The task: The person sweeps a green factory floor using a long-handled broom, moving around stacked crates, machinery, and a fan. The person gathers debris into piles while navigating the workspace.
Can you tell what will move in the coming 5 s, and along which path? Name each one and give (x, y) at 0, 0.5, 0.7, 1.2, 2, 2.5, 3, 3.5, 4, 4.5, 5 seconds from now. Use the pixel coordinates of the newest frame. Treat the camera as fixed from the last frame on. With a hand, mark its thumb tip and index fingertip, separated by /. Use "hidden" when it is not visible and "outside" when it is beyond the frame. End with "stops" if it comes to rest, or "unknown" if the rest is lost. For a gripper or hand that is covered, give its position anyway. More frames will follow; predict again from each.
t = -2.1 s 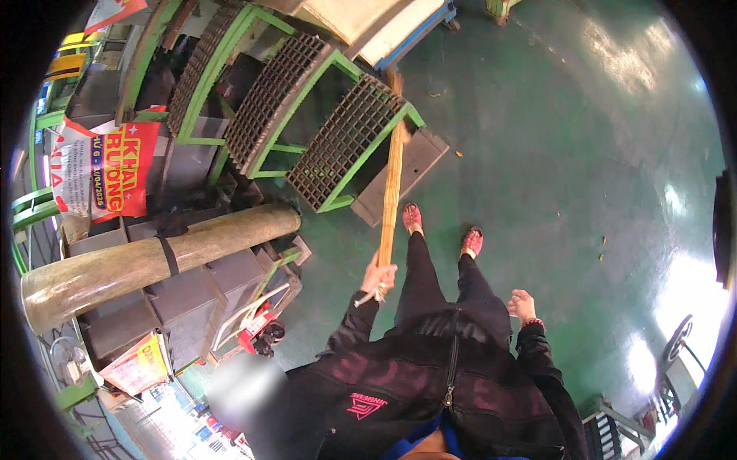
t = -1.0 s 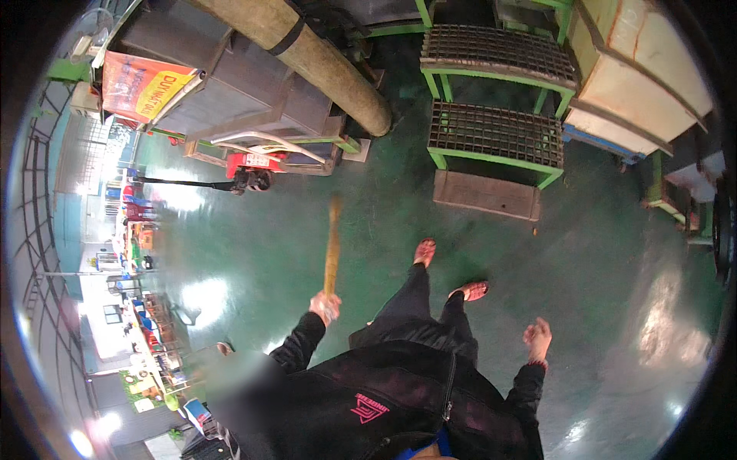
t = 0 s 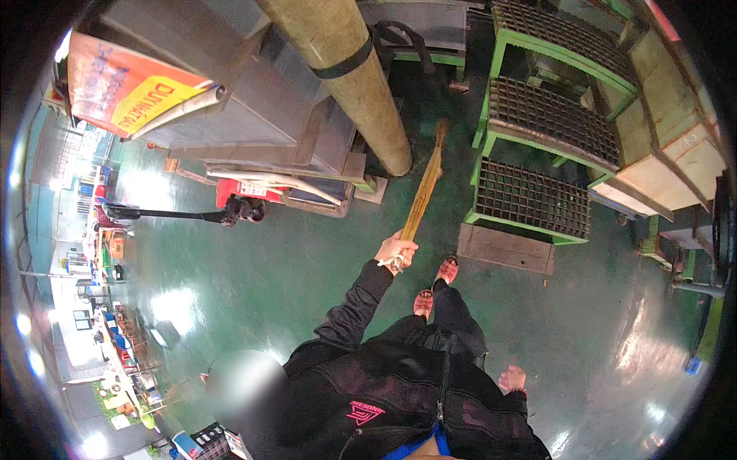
long-handled straw broom: (428, 182) (426, 103) (417, 84) (414, 94) (443, 80) (424, 138) (400, 227) (402, 191) (376, 258) (398, 304) (396, 307)
left hand: (415, 247)/(414, 233) (427, 148)/(420, 147) (426, 113)/(421, 112) (414, 125)/(408, 114) (422, 105)/(424, 96) (397, 170)/(398, 155) (348, 266)/(361, 243) (351, 223)/(363, 205) (321, 279)/(336, 264) (332, 319)/(348, 304) (371, 335)/(365, 334)
right hand: (509, 370)/(509, 366) (529, 289)/(528, 285) (527, 304)/(523, 307) (482, 330)/(479, 334) (487, 316)/(487, 312) (487, 328)/(485, 325) (502, 362)/(503, 357) (429, 393)/(431, 387) (390, 414)/(394, 409) (395, 426)/(400, 421) (430, 430)/(434, 424)

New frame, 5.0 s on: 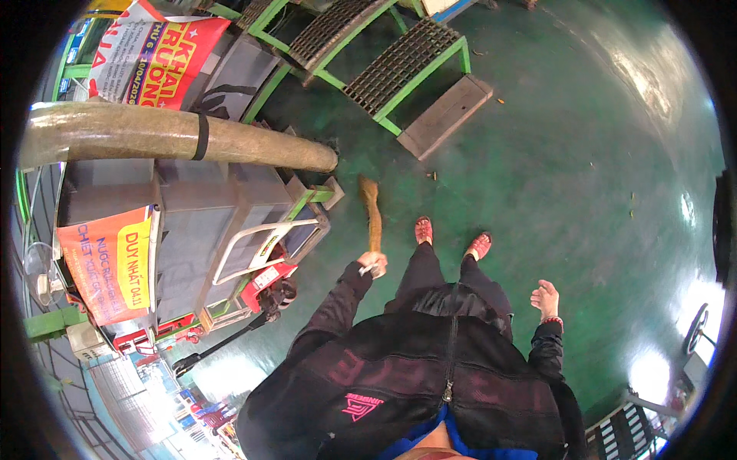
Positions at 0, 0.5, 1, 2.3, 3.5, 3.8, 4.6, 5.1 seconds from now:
long-handled straw broom: (374, 219) (431, 222) (351, 228) (456, 196) (519, 30) (500, 27) outside outside
left hand: (385, 259)/(378, 261) (405, 275)/(402, 273) (349, 289)/(346, 275) (407, 269)/(405, 263) (523, 83)/(515, 71) (515, 56)/(519, 57) (539, 25)/(529, 20) (550, 24)/(549, 29)
right hand: (540, 289)/(540, 281) (524, 338)/(522, 337) (546, 278)/(546, 270) (545, 314)/(546, 307) (598, 231)/(598, 226) (577, 286)/(577, 284) (642, 161)/(640, 158) (629, 185)/(628, 184)

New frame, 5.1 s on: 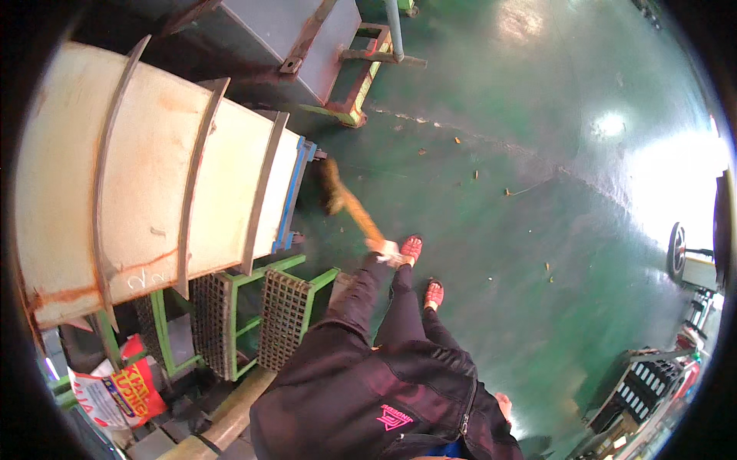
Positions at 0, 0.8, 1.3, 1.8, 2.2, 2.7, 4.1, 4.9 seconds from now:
long-handled straw broom: (352, 207) (450, 198) (519, 237) (538, 316) (462, 359) (541, 208) (546, 202) (448, 401)
left hand: (381, 251)/(383, 256) (394, 273)/(391, 272) (486, 247)/(486, 250) (468, 307)/(466, 308) (450, 346)/(451, 340) (501, 181)/(504, 175) (500, 174)/(507, 175) (505, 236)/(506, 236)
right hand: (498, 397)/(499, 391) (452, 370)/(454, 364) (437, 384)/(441, 377) (421, 365)/(422, 365) (411, 360)/(414, 356) (387, 322)/(391, 319) (395, 320)/(400, 317) (447, 382)/(441, 384)

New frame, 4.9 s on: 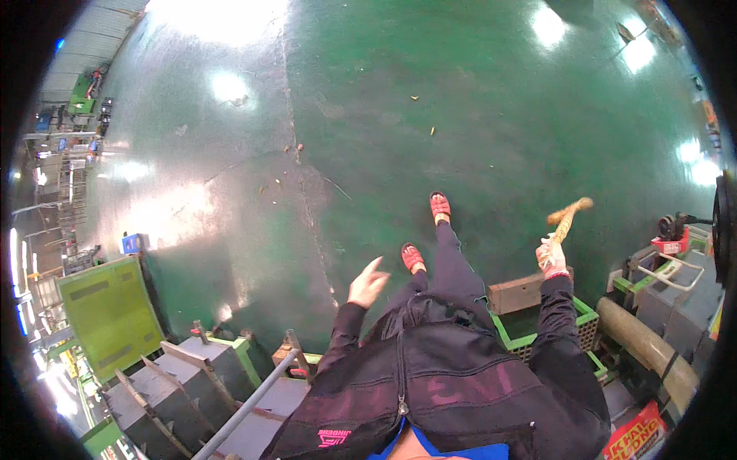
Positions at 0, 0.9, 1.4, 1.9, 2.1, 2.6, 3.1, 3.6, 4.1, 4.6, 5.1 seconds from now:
long-handled straw broom: (564, 224) (472, 100) (581, 156) (401, 102) (348, 83) (479, 46) (425, 37) outside (530, 17) outside outside
left hand: (384, 280)/(384, 271) (337, 281)/(330, 270) (341, 290)/(336, 281) (351, 320)/(349, 312) (344, 289)/(341, 282) (299, 180)/(298, 173) (303, 212)/(307, 212) (294, 103)/(294, 102) (297, 114)/(300, 113) (293, 145)/(298, 144) (289, 95)/(294, 96)
right hand: (544, 238)/(548, 242) (499, 203)/(503, 196) (565, 176)/(564, 177) (403, 154)/(407, 153) (382, 122)/(382, 122) (482, 89)/(484, 92) (420, 71)/(420, 72) (391, 13)/(390, 15) (518, 30)/(519, 30) (394, 28)/(397, 31) outside

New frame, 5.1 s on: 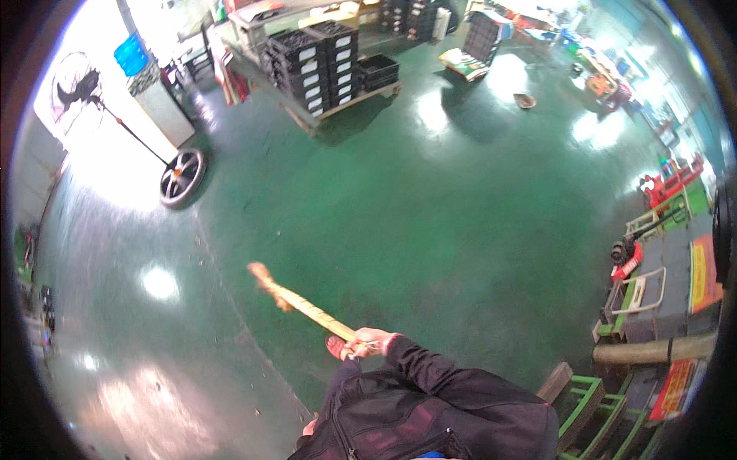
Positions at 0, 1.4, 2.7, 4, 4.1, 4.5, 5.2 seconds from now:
long-handled straw broom: (304, 307) (207, 248) (149, 259) (155, 204) (142, 212) (150, 189) (120, 245)
left hand: (321, 421)/(323, 415) (272, 366)/(271, 363) (235, 361)/(238, 359) (181, 293)/(183, 294) (180, 292)/(182, 293) (186, 302)/(187, 302) (188, 321)/(190, 320)
right hand: (349, 344)/(351, 346) (252, 270)/(257, 268) (174, 258)/(176, 258) (165, 221)/(166, 221) (159, 216)/(160, 216) (168, 191)/(170, 191) (130, 233)/(131, 233)

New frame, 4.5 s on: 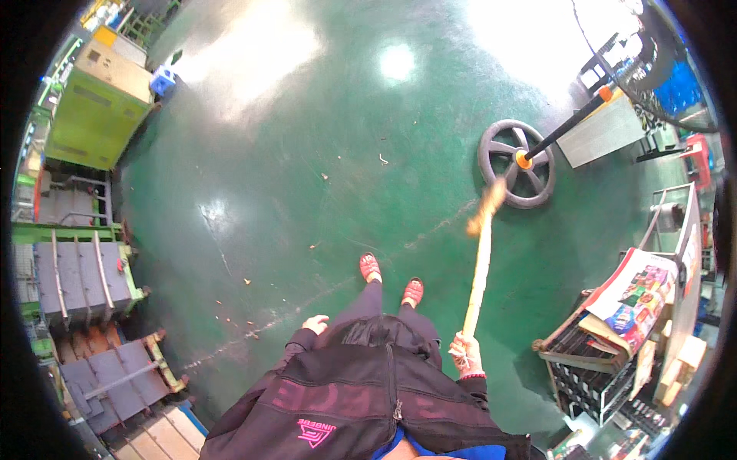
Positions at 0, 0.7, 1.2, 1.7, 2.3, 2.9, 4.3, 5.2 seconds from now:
long-handled straw broom: (483, 255) (389, 177) (433, 130) (377, 84) (324, 271) (368, 155) (310, 316) (287, 376)
left hand: (324, 325)/(326, 317) (304, 319)/(307, 313) (323, 296)/(322, 290) (347, 295)/(342, 289) (396, 320)/(392, 317) (424, 318)/(419, 316) (356, 299)/(352, 310) (328, 369)/(326, 371)
right hand: (461, 333)/(462, 331) (409, 217)/(409, 218) (411, 166)/(413, 168) (413, 137)/(414, 137) (374, 249)/(382, 245) (424, 143)/(426, 148) (445, 154)/(445, 154) (330, 193)/(330, 195)

